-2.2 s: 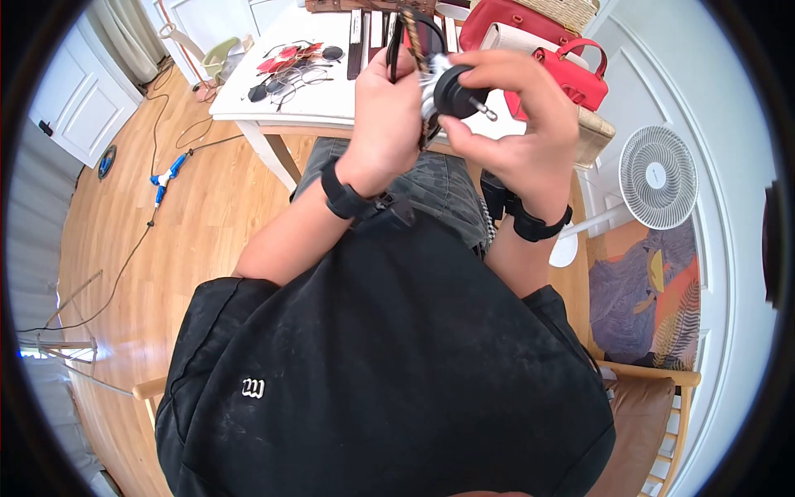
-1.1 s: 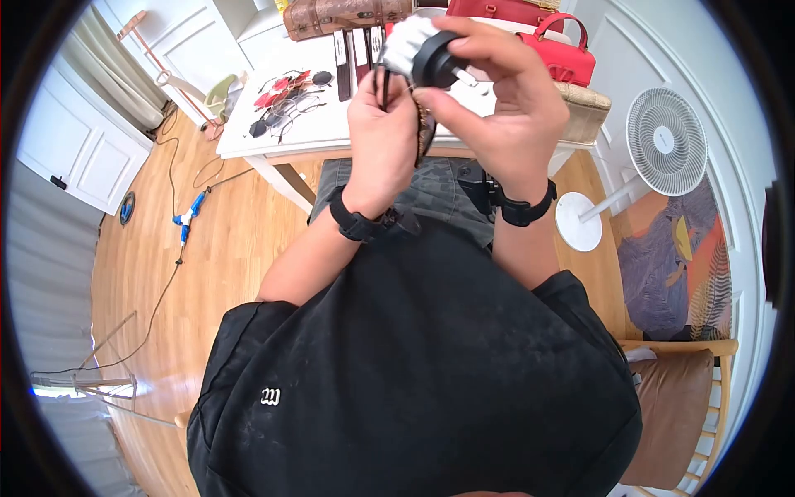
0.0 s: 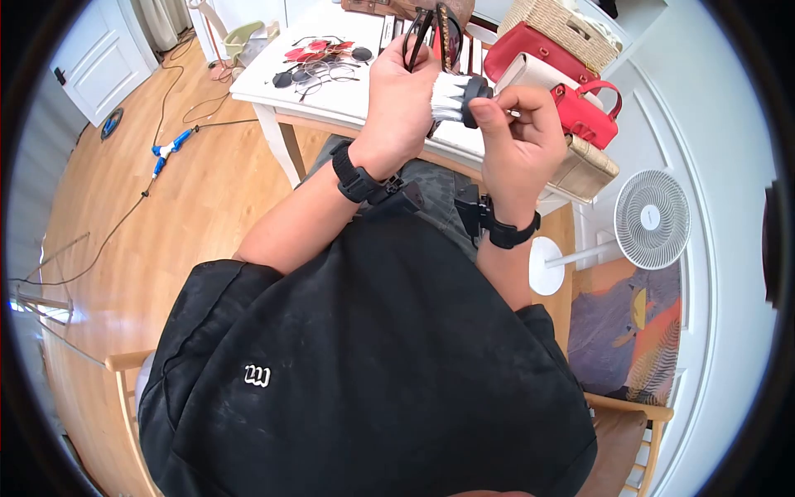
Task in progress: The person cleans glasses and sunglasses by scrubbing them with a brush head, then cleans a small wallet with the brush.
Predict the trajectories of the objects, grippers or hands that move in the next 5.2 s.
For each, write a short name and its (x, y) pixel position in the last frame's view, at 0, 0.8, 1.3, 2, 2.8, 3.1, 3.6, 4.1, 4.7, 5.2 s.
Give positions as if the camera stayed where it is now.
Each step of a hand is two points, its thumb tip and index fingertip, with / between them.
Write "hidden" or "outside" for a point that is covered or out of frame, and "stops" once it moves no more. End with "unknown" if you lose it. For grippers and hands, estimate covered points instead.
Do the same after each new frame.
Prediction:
black brush head with white bristles: (465, 101) (478, 89) (524, 105) (523, 98) (531, 82) (514, 103) (512, 106) (543, 78) (523, 93) (508, 109)
dark cat-eye sunglasses with gold trim: (440, 52) (450, 48) (476, 88) (480, 105) (479, 109) (475, 107) (475, 105) (484, 113) (478, 112) (473, 104)
left hand: (445, 55)/(433, 59) (443, 53)/(414, 65) (474, 87)/(447, 94) (478, 97)/(485, 96) (496, 98)/(485, 99) (481, 97)/(492, 86) (481, 99)/(487, 93) (489, 102)/(500, 94) (484, 99)/(471, 104) (480, 98)/(487, 88)
right hand: (474, 99)/(493, 102) (505, 97)/(509, 103) (575, 112)/(544, 113) (565, 102)/(564, 93) (546, 102)/(548, 86) (531, 118)/(538, 106) (531, 121)/(537, 107) (554, 100)/(559, 88) (533, 114)/(544, 107) (526, 124)/(534, 118)

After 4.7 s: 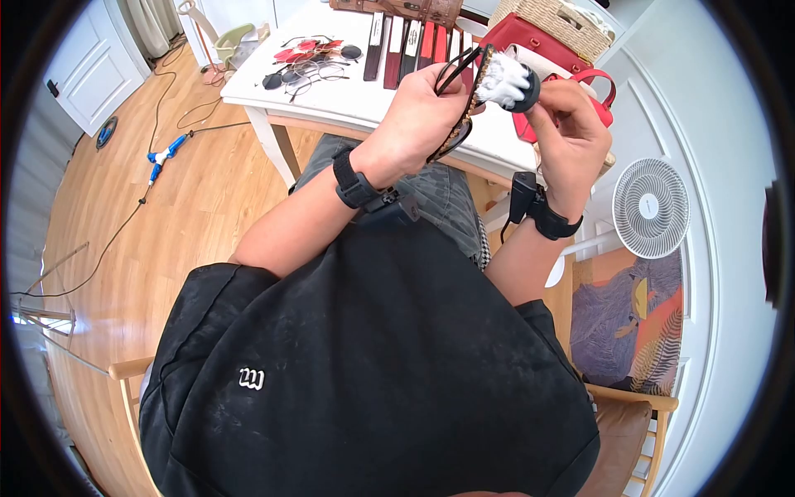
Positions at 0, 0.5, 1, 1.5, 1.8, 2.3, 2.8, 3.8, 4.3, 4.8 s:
black brush head with white bristles: (512, 83) (497, 100) (496, 105) (517, 93) (519, 82) (484, 87) (461, 118) (455, 106) (411, 103) (418, 104)
dark cat-eye sunglasses with gold trim: (467, 104) (462, 97) (464, 96) (477, 91) (472, 81) (453, 61) (451, 59) (325, 46) outside (339, 2)
left hand: (473, 92)/(459, 97) (469, 90)/(476, 80) (468, 87)/(451, 91) (467, 92)/(443, 94) (458, 79)/(430, 83) (450, 72)/(428, 78) (446, 68)/(446, 74) (311, 37)/(319, 38) outside outside/(350, 5)
right hand: (524, 105)/(534, 96) (516, 115)/(524, 108) (518, 113)/(523, 103) (533, 110)/(538, 96) (539, 104)/(538, 105) (512, 96)/(517, 115) (484, 121)/(501, 138) (474, 105)/(479, 112) (426, 104)/(435, 108) (426, 98)/(440, 107)

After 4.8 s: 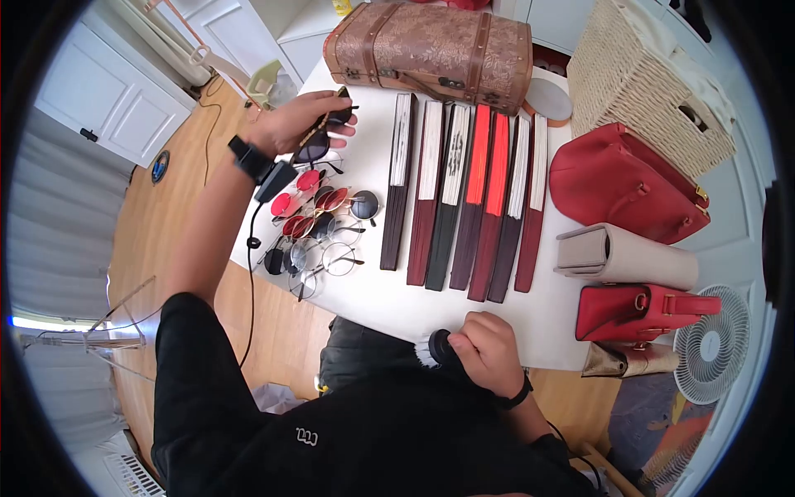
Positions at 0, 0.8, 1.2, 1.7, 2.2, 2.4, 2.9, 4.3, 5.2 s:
black brush head with white bristles: (436, 348) (428, 346) (428, 346) (477, 337) (481, 340) (476, 338) (474, 337) (464, 322) (464, 320)
dark cat-eye sunglasses with gold trim: (323, 125) (339, 119) stops
bunch of round wire-framed glasses and sunglasses: (314, 226) (314, 226) (314, 226) (314, 226) (314, 226) (314, 226) (314, 226) (314, 226) (336, 177)
left hand: (347, 98)/(351, 108) (363, 113)/(361, 106) (359, 119)/(364, 111) (336, 122)/(350, 92) (337, 114)/(340, 110) (333, 116)/(335, 112) (336, 119)/(336, 108) (320, 295)/(280, 207) (320, 219)/(317, 139)
right hand: (449, 337)/(468, 344) (441, 333)/(463, 340) (440, 336)/(462, 342) (475, 339)/(497, 351) (481, 339)/(503, 356) (477, 340)/(499, 358) (473, 335)/(492, 345) (464, 331)/(467, 317) (463, 329)/(466, 311)

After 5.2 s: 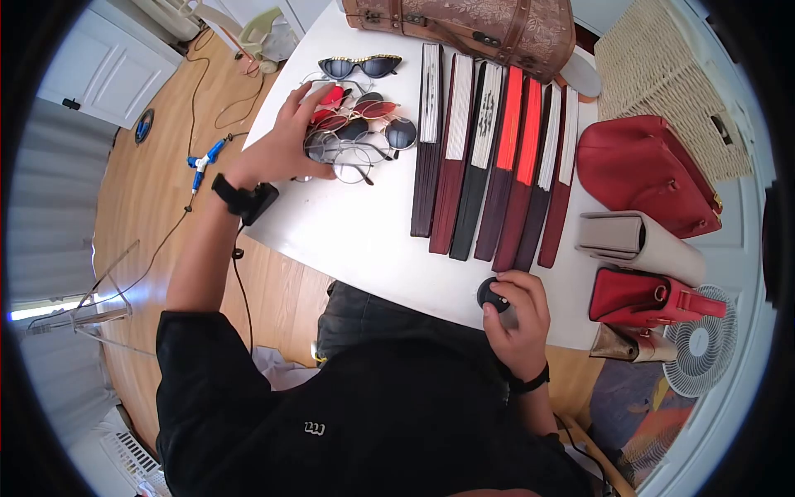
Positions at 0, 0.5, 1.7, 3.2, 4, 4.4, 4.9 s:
black brush head with white bristles: (492, 296) (494, 295) (514, 309) hidden (496, 348) stops
dark cat-eye sunglasses with gold trim: (360, 66) (376, 42) stops
bunch of round wire-framed glasses and sunglasses: (350, 128) (358, 92) (345, 96) stops
small gold wallet purse: (632, 344) (632, 344) (632, 344) (548, 353) (455, 365) (448, 364) (422, 359)
left hand: (329, 174)/(331, 84) (335, 126)/(343, 55) (432, 298)/(456, 238) (484, 470)/outside (424, 446)/(425, 428) (418, 443)/(422, 423) (436, 437)/(438, 404)
right hand: (490, 304)/(496, 286) (490, 306)/(498, 288) (511, 311)/(519, 304) (552, 472)/(559, 460) (468, 437)/(465, 423) (523, 383)/(524, 371) (527, 332)/(561, 309)

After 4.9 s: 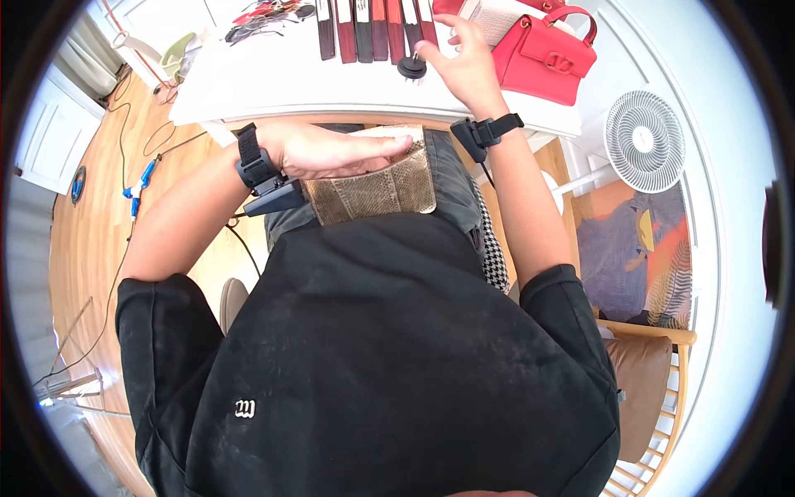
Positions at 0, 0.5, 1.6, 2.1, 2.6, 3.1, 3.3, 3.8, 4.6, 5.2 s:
black brush head with white bristles: (411, 70) (437, 65) (398, 49) (358, 76) (357, 79) (384, 64) (360, 128) (373, 110) (382, 106) (422, 84)
small gold wallet purse: (370, 180) (365, 95) (352, 85) (327, 62) (329, 77) (325, 76) (318, 71) (322, 78) (314, 72) (330, 73)
left hand: (398, 136)/(397, 170) (279, 24)/(388, 75) (301, 90)/(370, 64) (237, 81)/(343, 46) (247, 66)/(347, 46) (238, 71)/(335, 36) (235, 74)/(330, 35) (255, 83)/(362, 54) (239, 82)/(340, 39) (240, 61)/(348, 35)
right hand: (425, 43)/(437, 21) (419, 72)/(428, 58) (373, 64)/(394, 26) (345, 95)/(359, 52) (351, 90)/(354, 53) (366, 80)/(374, 48) (353, 137)/(351, 107) (372, 91)/(377, 46) (378, 98)/(357, 36) (399, 75)/(384, 27)

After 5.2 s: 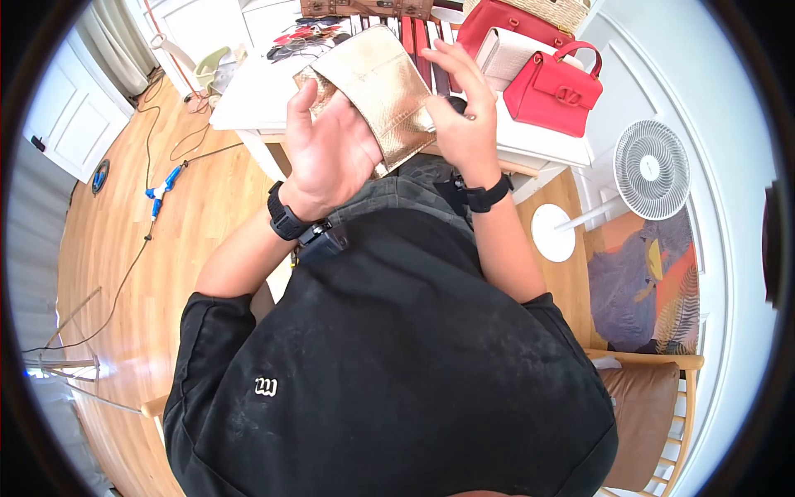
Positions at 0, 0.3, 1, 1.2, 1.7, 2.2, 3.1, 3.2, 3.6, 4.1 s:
black brush head with white bristles: (448, 109) (407, 127) (427, 131) (469, 114) (449, 118) (473, 111) (513, 101) (514, 100) (496, 115) (501, 104)
small gold wallet purse: (373, 94) (375, 106) (393, 116) (415, 104) (415, 137) (388, 133) (488, 65) (485, 74) (467, 69) (464, 39)
left hand: (302, 73)/(388, 64) (310, 78)/(395, 74) (383, 144)/(421, 106) (401, 192)/(424, 115) (394, 169)/(439, 130) (388, 175)/(422, 133) (433, 31)/(509, 50) (425, 38)/(507, 56) (413, 31)/(494, 46) (355, 31)/(465, 10)
right hand: (428, 102)/(418, 59) (403, 122)/(393, 70) (425, 112)/(421, 63) (459, 96)/(458, 54) (454, 105)/(434, 87) (437, 126)/(410, 106) (508, 94)/(525, 33) (501, 92)/(516, 33) (487, 115)/(481, 41) (498, 99)/(511, 31)

